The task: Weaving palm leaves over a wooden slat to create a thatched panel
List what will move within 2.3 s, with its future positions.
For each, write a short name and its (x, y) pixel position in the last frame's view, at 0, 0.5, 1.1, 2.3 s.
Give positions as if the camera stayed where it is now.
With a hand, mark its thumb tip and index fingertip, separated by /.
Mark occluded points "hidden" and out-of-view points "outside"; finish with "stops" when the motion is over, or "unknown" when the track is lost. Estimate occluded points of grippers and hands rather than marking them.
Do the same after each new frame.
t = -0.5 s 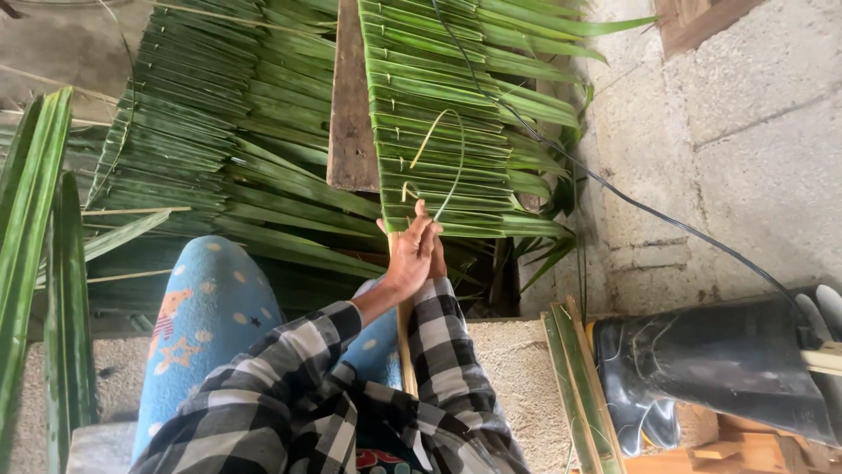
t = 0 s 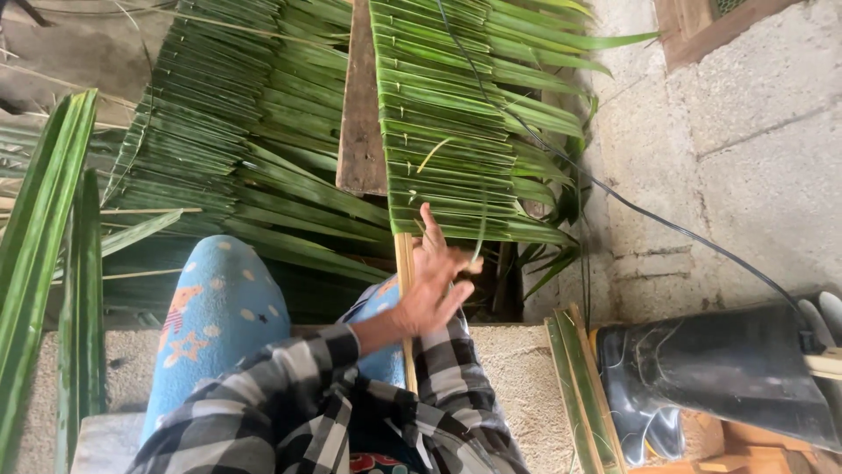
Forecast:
palm leaf panel on wooden slat: (447, 128) (448, 126) (446, 125) (463, 142)
thin stitching strip: (484, 191) (495, 159) (482, 173) (508, 186)
left hand: (477, 286)/(491, 259) (448, 263)/(451, 264) (447, 280)/(447, 291) (354, 268)/(352, 268)
right hand: (425, 199)/(421, 211) (415, 198)/(420, 218) (413, 197)/(421, 220) (434, 225)/(416, 241)

